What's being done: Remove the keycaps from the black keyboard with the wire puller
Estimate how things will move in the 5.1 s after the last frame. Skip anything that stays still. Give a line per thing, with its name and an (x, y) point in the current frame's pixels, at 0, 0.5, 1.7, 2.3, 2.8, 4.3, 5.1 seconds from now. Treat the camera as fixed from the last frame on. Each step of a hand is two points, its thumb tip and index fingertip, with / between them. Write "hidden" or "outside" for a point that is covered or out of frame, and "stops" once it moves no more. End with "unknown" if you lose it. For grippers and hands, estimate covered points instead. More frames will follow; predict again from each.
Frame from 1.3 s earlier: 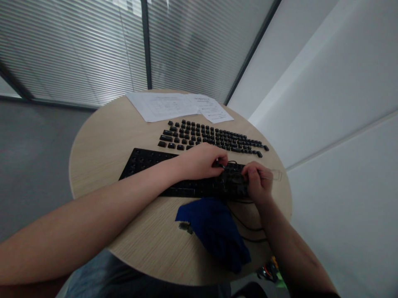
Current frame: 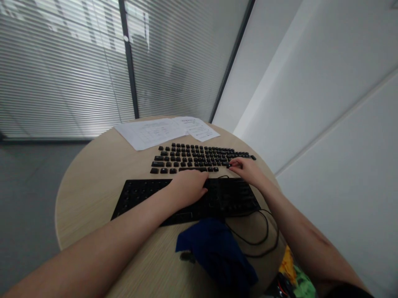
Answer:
wire keycap puller: hidden hidden (243, 188) (237, 194) (237, 201) (242, 195) (239, 192)
left hand: (205, 190)/(204, 184) (204, 194)/(201, 190) (207, 197)/(204, 192) (209, 201)/(204, 192) (210, 203)/(205, 192) (217, 195)/(216, 191) (221, 191)/(219, 187)
right hand: (230, 170)/(229, 166) (223, 170)/(221, 168) (240, 189)/(236, 188) (229, 198)/(231, 200) (226, 211)/(229, 212) (232, 200)/(232, 199) (227, 192)/(224, 188)

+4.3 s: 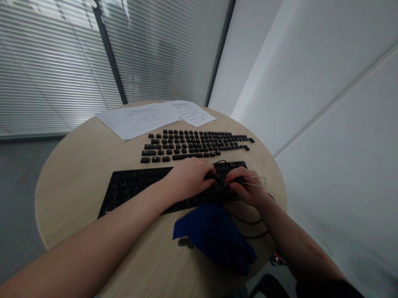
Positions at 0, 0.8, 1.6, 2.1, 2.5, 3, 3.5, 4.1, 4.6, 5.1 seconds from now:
wire keycap puller: (238, 180) (235, 177) hidden hidden hidden hidden (270, 147) (250, 167) (245, 177) (248, 178)
black keycap: (216, 177) (220, 173) (231, 151) (224, 153) stops
left hand: (212, 181)/(212, 177) (216, 176)/(214, 173) (208, 184)/(201, 183) (204, 188)/(199, 185) stops
right hand: (228, 185)/(228, 185) (223, 178)/(220, 173) (233, 155)/(232, 153) (227, 155)/(225, 153) (226, 155)/(224, 154) (227, 153)/(226, 152) (283, 128)/(255, 143) (253, 162)/(246, 167) (245, 174)/(241, 180) (246, 177)/(243, 182)

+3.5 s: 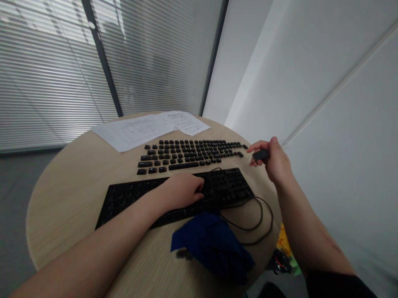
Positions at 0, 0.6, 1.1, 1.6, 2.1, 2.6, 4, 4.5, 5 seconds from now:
wire keycap puller: (261, 155) (244, 174) (240, 184) (243, 185) (236, 185) (237, 190) (240, 191) (235, 196) (237, 194)
black keycap: hidden hidden hidden hidden hidden hidden (217, 186) (215, 181) (213, 176)
left hand: (200, 196)/(196, 194) (200, 196)/(197, 193) (200, 196)/(197, 194) (201, 196)/(197, 194) (207, 208)/(199, 204) (207, 209)/(198, 204) (216, 187)/(210, 188) (214, 185)/(209, 188) (212, 181)/(207, 184)
right hand: (271, 137)/(247, 151) (246, 169)/(241, 174) (240, 181)/(236, 187) (241, 184)/(239, 189) (233, 184)/(233, 189) (230, 195)/(232, 199) (234, 195)/(231, 195) (227, 201)/(225, 199) (229, 194)/(226, 193)

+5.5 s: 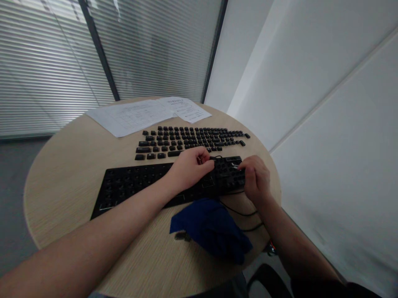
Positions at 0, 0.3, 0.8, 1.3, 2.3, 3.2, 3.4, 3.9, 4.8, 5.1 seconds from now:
wire keycap puller: (248, 171) (241, 176) (238, 179) hidden hidden (261, 157) (252, 163) (248, 177) (242, 175) (240, 178)
black keycap: (208, 159) (218, 168) (222, 172) (234, 147) (224, 148) stops
left hand: (211, 163)/(206, 166) (222, 174)/(215, 176) (221, 177)/(216, 179) (204, 172)/(200, 174) (203, 170)/(200, 168) (204, 178)/(202, 176) (206, 182)/(206, 180) (212, 187)/(221, 189) stops
right hand: (246, 167)/(238, 171) (233, 171)/(225, 168) (224, 176)/(221, 171) (234, 150)/(233, 149) (226, 151)/(226, 150) (268, 142)/(250, 152) (249, 163)/(245, 159) (247, 167)/(244, 173) (237, 171)/(235, 176) (234, 178)/(233, 182)

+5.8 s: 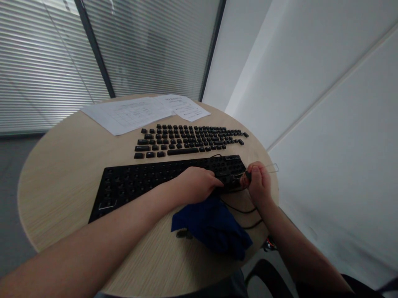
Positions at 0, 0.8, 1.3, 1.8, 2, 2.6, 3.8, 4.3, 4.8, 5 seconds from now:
wire keycap puller: (249, 174) (240, 190) (248, 183) (243, 186) hidden hidden hidden (257, 132) (255, 165) (251, 171)
black keycap: (229, 178) (222, 172) (225, 174) (230, 177) (240, 156) (228, 145) stops
left hand: (212, 187)/(222, 187) (218, 173)/(211, 177) (228, 180)/(223, 180) (229, 181)/(224, 182) (223, 176)/(211, 179) (220, 186)/(200, 188) (219, 189)/(201, 189) (208, 178)/(199, 181) (208, 185)/(210, 184) (208, 186)/(213, 184)
right hand: (254, 165)/(250, 173) (234, 187)/(232, 193) (242, 179)/(233, 172) (231, 183)/(229, 178) (237, 159)/(236, 155) (229, 148)/(227, 147) (229, 148)/(226, 147) (260, 121)/(245, 127) (252, 165)/(247, 164) (249, 161)/(248, 169)

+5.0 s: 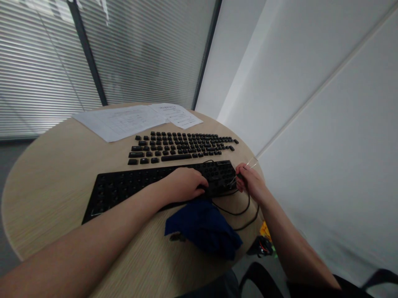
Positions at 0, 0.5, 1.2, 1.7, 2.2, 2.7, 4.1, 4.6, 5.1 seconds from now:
wire keycap puller: (241, 175) (237, 175) (238, 181) (239, 178) (240, 188) (230, 200) (232, 195) hidden hidden
black keycap: hidden hidden hidden (226, 185) (221, 178) (212, 181) (218, 188) (228, 149) (224, 152)
left hand: (202, 191)/(207, 189) (201, 192)/(207, 190) (201, 192)/(207, 190) (200, 192)/(204, 190) (211, 185)/(211, 182) (210, 184)/(209, 185) (217, 187)/(216, 188) (202, 183)/(203, 182) (200, 185)/(202, 185)
right hand: (238, 166)/(238, 173) (231, 169)/(233, 175) (231, 178)/(231, 184) (237, 171)/(238, 178) (235, 186)/(232, 188) (226, 197)/(223, 202) (220, 191)/(217, 188) (228, 152)/(228, 151) (225, 154)/(223, 152)

